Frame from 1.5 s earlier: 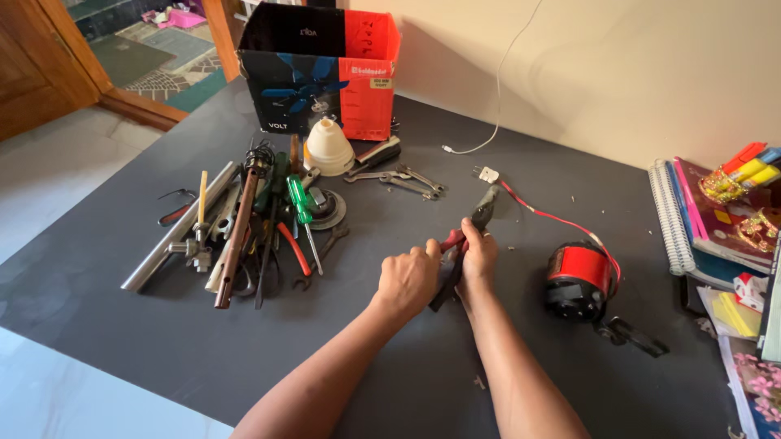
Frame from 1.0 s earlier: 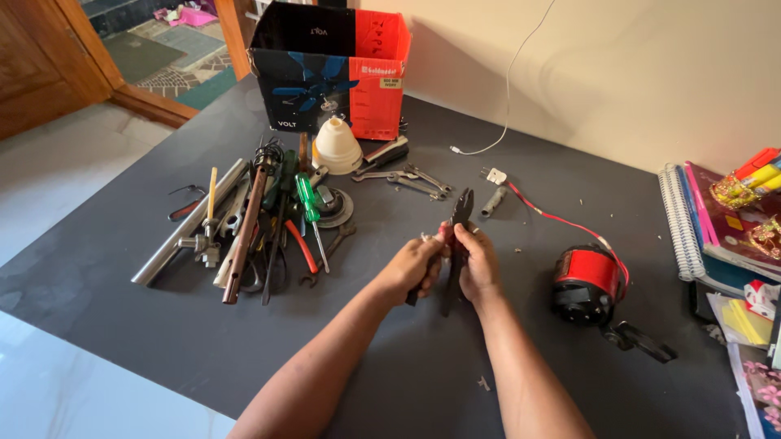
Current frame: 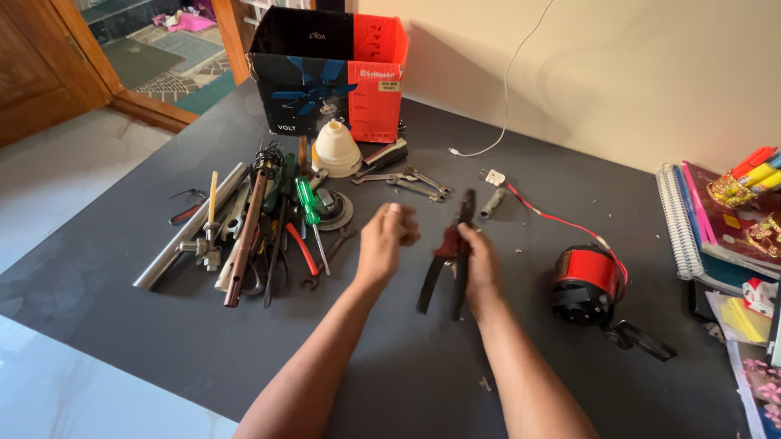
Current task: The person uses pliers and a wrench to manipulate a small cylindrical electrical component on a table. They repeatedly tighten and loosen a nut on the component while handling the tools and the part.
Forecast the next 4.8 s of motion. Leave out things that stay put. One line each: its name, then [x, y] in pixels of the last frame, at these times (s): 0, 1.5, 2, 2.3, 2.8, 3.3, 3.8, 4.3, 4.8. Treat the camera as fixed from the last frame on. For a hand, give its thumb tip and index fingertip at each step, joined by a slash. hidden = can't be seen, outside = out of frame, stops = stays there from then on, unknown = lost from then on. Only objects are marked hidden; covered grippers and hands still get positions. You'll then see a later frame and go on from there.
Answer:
red and black pliers: [453, 244] [392, 266] [386, 247] [393, 238] [385, 230] [383, 235] [414, 262] [414, 260] [409, 249]
small crumpled rag: [395, 209] hidden hidden hidden hidden [340, 197] hidden hidden hidden
left hand: [395, 202]/[413, 209] [369, 193]/[378, 198] [341, 195]/[361, 185] [351, 198]/[383, 189] [354, 191]/[375, 186] [306, 183]/[332, 163] [418, 237]/[413, 218] [430, 244]/[412, 203] [417, 230]/[394, 188]
right hand: [465, 227]/[455, 231] [407, 271]/[385, 257] [403, 263]/[389, 251] [422, 237]/[404, 248] [394, 262]/[414, 221] [396, 265]/[413, 239] [407, 266]/[425, 235] [407, 268]/[417, 244] [409, 269]/[424, 236]

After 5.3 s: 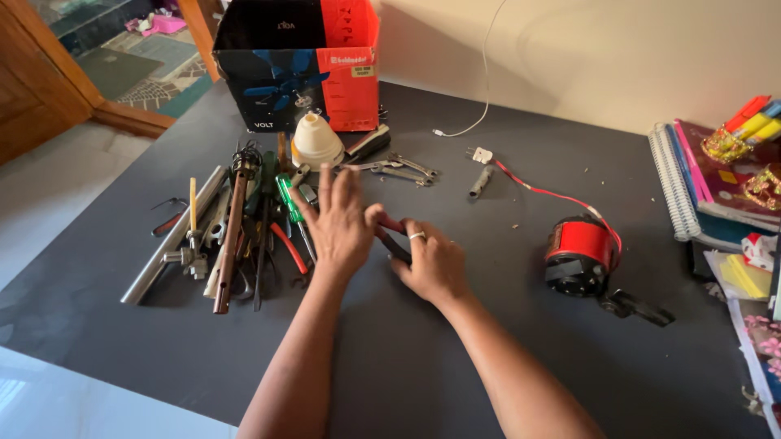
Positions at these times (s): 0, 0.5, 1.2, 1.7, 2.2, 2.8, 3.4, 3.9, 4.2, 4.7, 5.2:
red and black pliers: [387, 232] [383, 229] [376, 226] [375, 226] [385, 218] [388, 206] [335, 196] [270, 190] [277, 225] stops
small crumpled rag: hidden hidden hidden [338, 203] [358, 209] [340, 200] hidden hidden hidden hidden hidden
black-handled screwdriver: [371, 148] [371, 148] [371, 148] [371, 148] [371, 148] [371, 148] [371, 148] [371, 148] [371, 148] [371, 148] [408, 156]
flat pale metal bar: [369, 138] [369, 138] [369, 138] [369, 138] [369, 138] [369, 138] [369, 138] [369, 138] [369, 138] [369, 138] [404, 146]
silver open-end wrench: [371, 166] [371, 166] [371, 166] [371, 166] [371, 166] [371, 166] [371, 166] [371, 166] [371, 166] [371, 166] [429, 157]
dark open-end wrench: [402, 176] [402, 176] [402, 176] [402, 176] [402, 176] [402, 176] [402, 176] [402, 176] [402, 176] [402, 176] [423, 179]
small metal wrench: [416, 167] [416, 167] [416, 167] [416, 167] [416, 167] [416, 167] [416, 167] [416, 167] [416, 167] [416, 167] [437, 169]
left hand: [383, 203]/[352, 168] [369, 202]/[337, 171] [331, 196]/[324, 179] [310, 195]/[322, 178] [331, 194]/[353, 174] [296, 189]/[338, 176] [340, 193]/[328, 194] [282, 209]/[265, 209] [322, 204]/[315, 189] [379, 154]/[370, 140] [406, 165]/[401, 146]
right hand: [397, 261]/[406, 224] [395, 260]/[408, 223] [384, 260]/[396, 221] [386, 257]/[397, 216] [393, 249]/[406, 209] [396, 243]/[398, 217] [380, 255]/[385, 212] [398, 237]/[395, 234] [424, 224]/[426, 219] [430, 223]/[437, 218] [439, 211]/[453, 195]

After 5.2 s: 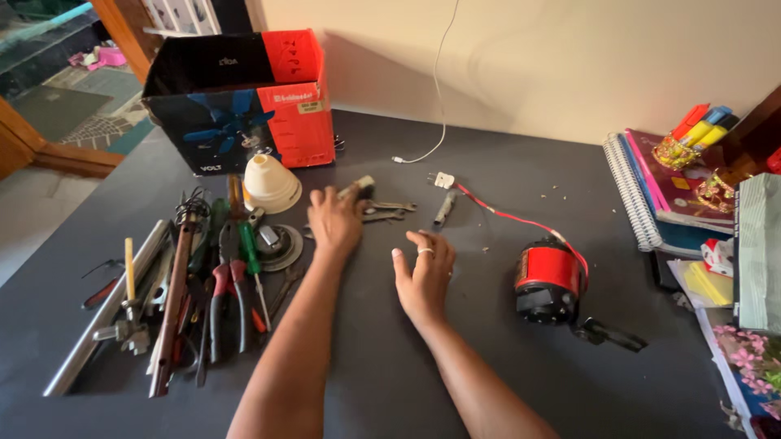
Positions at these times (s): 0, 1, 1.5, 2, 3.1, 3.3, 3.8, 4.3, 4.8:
small crumpled rag: hidden hidden [334, 244] [361, 243] [336, 242] [339, 243] [371, 240] [375, 247] hidden
black-handled screwdriver: [364, 194] [394, 261] [393, 247] [370, 267] [361, 275] [370, 269] [385, 258] [383, 261] [391, 263]
flat pale metal bar: [356, 187] [380, 268] [336, 318] stops
silver open-end wrench: [376, 206] [327, 346] stops
dark open-end wrench: [381, 217] [393, 296] stops
small metal wrench: [394, 206] hidden hidden [419, 270] stops
left hand: [363, 204]/[355, 184] [372, 247]/[370, 239] [314, 235]/[324, 226] [349, 244]/[357, 224] [327, 240]/[328, 225] [330, 239]/[333, 225] [360, 243]/[367, 227] [380, 242]/[376, 224] [378, 264]/[380, 260]
right hand: [397, 252]/[410, 235] [414, 266]/[410, 246] [399, 256]/[407, 245] [376, 284]/[385, 268] [368, 283]/[369, 272] [372, 274]/[377, 266] [399, 257]/[407, 241] [381, 271]/[390, 265] [395, 265]/[395, 253]

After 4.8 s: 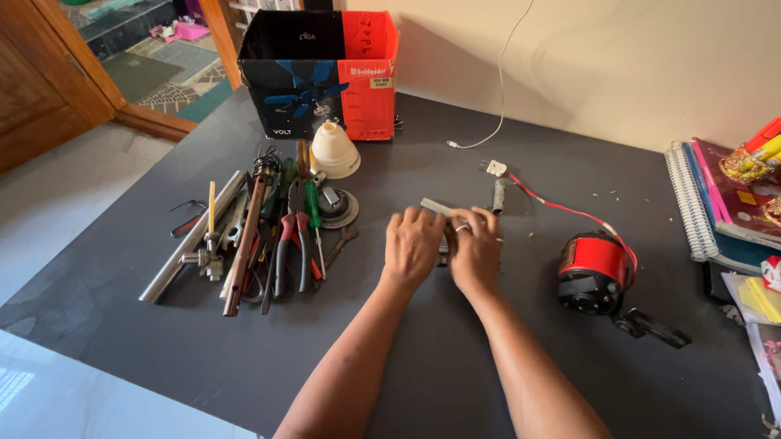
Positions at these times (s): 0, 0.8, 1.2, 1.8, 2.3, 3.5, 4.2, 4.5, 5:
black-handled screwdriver: [447, 228] [444, 237] [440, 231] [424, 228] [418, 228] [277, 185] [272, 196] [271, 200] hidden
flat pale metal bar: [441, 209] [441, 209] [441, 209] [441, 209] [441, 209] [444, 217] [437, 214] [388, 220] [421, 236]
left hand: [434, 227]/[436, 224] [431, 232]/[429, 233] [430, 225]/[427, 225] [413, 218]/[406, 221] [418, 240]/[418, 219] [285, 177]/[279, 166] [282, 180]/[278, 169] [436, 219]/[438, 201] [421, 221]/[409, 239]
right hand: [449, 230]/[451, 219] [449, 238]/[448, 238] [444, 231]/[446, 227] [443, 229]/[448, 228] [443, 226]/[450, 227] [442, 234]/[457, 209] [463, 224]/[470, 226] [444, 230]/[441, 224] [439, 228]/[433, 226]

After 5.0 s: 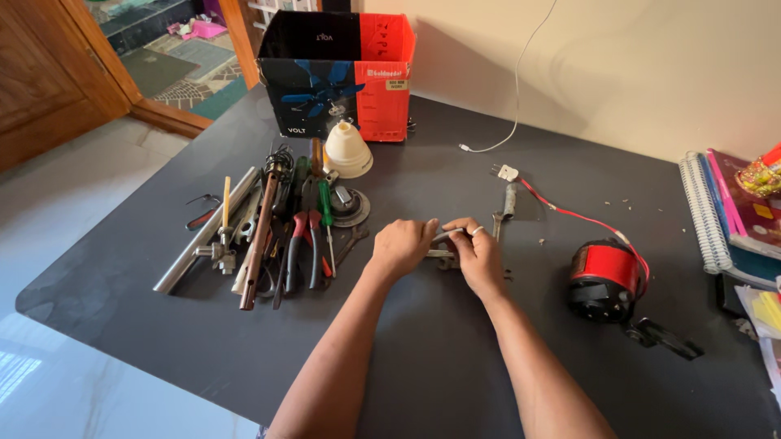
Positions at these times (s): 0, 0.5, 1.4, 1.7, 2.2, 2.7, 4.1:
left hand: [436, 224]/[423, 241] [431, 212]/[422, 225] [420, 208]/[405, 226] [426, 209]/[413, 224] [429, 210]/[412, 229] [433, 210]/[418, 228] [438, 215]/[426, 235]
right hand: [453, 231]/[447, 229] [455, 230]/[456, 220] [434, 242]/[440, 233] [444, 237]/[445, 230] [443, 240]/[448, 234] [444, 240]/[443, 229] [455, 230]/[456, 222]

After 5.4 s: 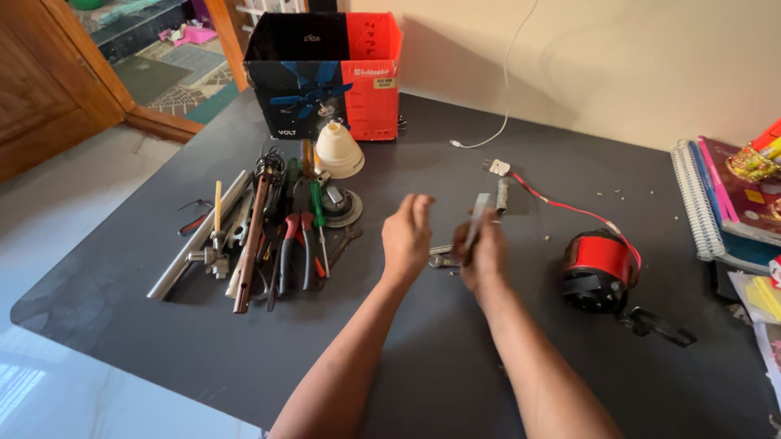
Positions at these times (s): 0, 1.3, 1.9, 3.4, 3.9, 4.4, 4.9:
flat pale metal bar: [476, 224] [410, 236] [264, 189] [278, 214] stops
silver open-end wrench: [441, 250] [441, 250] [407, 256] [419, 251] [451, 242] [454, 216] [456, 208]
left hand: [427, 200]/[429, 203] [388, 190]/[390, 183] [257, 196]/[255, 186] [400, 230]/[408, 224] [422, 217]/[426, 209] [457, 220]/[441, 225] [369, 182]/[381, 214]
right hand: [491, 207]/[471, 209] [427, 253]/[424, 220] [457, 233]/[460, 223] [467, 258]/[467, 243] [458, 253]/[468, 247] [472, 218]/[465, 224] [509, 213]/[498, 220]

